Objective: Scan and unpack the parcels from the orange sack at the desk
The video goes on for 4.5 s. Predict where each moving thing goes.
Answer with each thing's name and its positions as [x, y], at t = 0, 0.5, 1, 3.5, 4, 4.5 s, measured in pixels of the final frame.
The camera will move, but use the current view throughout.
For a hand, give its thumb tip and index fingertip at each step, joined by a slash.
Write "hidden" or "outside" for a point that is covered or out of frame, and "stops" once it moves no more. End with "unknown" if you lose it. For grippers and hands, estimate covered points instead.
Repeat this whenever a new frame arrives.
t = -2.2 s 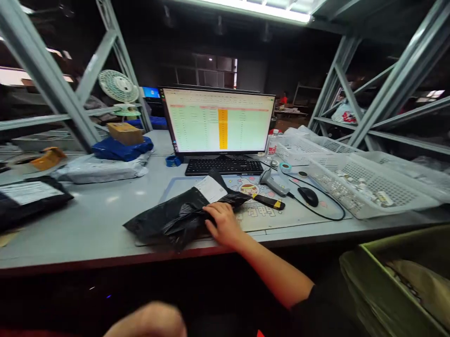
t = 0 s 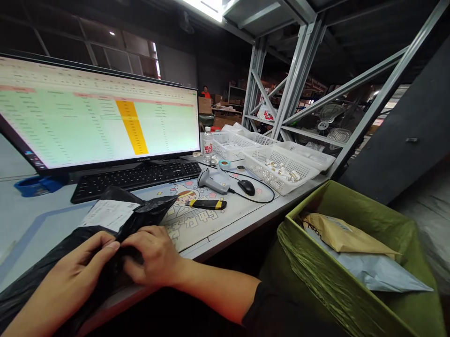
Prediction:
black plastic mailer bag: [95, 239] [95, 240] [78, 252] [230, 242] [329, 194] hidden
left hand: [114, 240]/[115, 251] [96, 242]/[86, 254] [105, 246]/[104, 245] unknown
right hand: [118, 260]/[119, 245] [111, 263]/[120, 253] [100, 297]/[100, 277] [275, 231]/[275, 241] [376, 201]/[367, 207] [288, 182]/[286, 180]

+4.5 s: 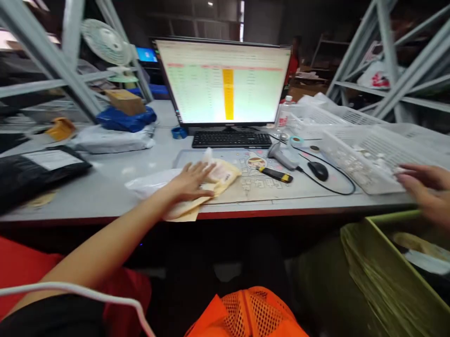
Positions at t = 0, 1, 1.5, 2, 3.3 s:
grey barcode scanner: [283, 155] [283, 155] [274, 150] [243, 166] hidden
left hand: [213, 192]/[212, 165] [196, 193]/[187, 176] [248, 207]/[245, 191] [249, 207]/[246, 190] [311, 181]/[299, 181]
right hand: [395, 172]/[390, 169] [248, 155]/[248, 147] [276, 161]/[279, 155] [253, 177]/[253, 176] unknown

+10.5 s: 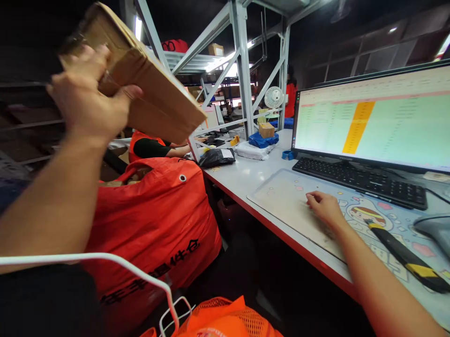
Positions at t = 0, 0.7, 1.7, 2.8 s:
grey barcode scanner: [436, 229] [436, 229] [449, 230] [443, 235]
brown cardboard box with white lettering: [137, 80] [278, 164] [292, 174] [286, 173]
left hand: [158, 97]/[108, 51] [260, 175]/[263, 158] [285, 160]/[291, 159] [279, 162]/[286, 162]
right hand: [309, 196]/[305, 198] [382, 185]/[380, 184] [413, 242]/[411, 227] [382, 189]/[392, 176]

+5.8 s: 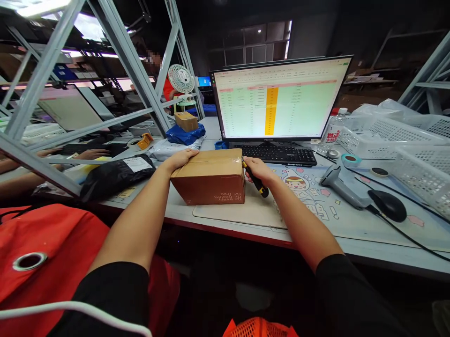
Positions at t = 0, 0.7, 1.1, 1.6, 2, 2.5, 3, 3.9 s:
brown cardboard box with white lettering: [210, 176] [205, 175] [216, 180] [231, 174] [230, 176] [231, 175] [228, 177] [227, 179]
black and yellow utility knife: [257, 182] [267, 190] [273, 188] [283, 185] [272, 190] [266, 227] [261, 148] [208, 171]
left hand: [200, 151]/[199, 156] [183, 153]/[184, 154] [238, 212]/[224, 194] [224, 147]/[218, 136] [223, 149]/[220, 149] [223, 148]/[219, 146] [234, 174]/[229, 167] [236, 170]/[231, 169]
right hand: [243, 155]/[244, 166] [251, 160]/[254, 174] [257, 158]/[259, 170] [266, 154]/[266, 165] [265, 155]/[258, 167] [256, 172]/[257, 188] [275, 142]/[278, 147] [240, 160]/[247, 161]

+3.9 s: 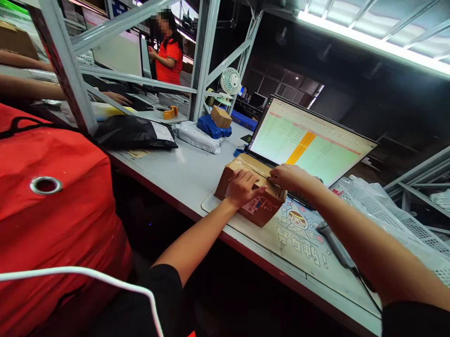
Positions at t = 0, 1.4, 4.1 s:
brown cardboard box with white lettering: [253, 190] [256, 187] [244, 182]
black and yellow utility knife: [276, 182] hidden [335, 256]
right hand: [270, 179]/[274, 183] [277, 158]/[278, 164] [279, 202]/[282, 208]

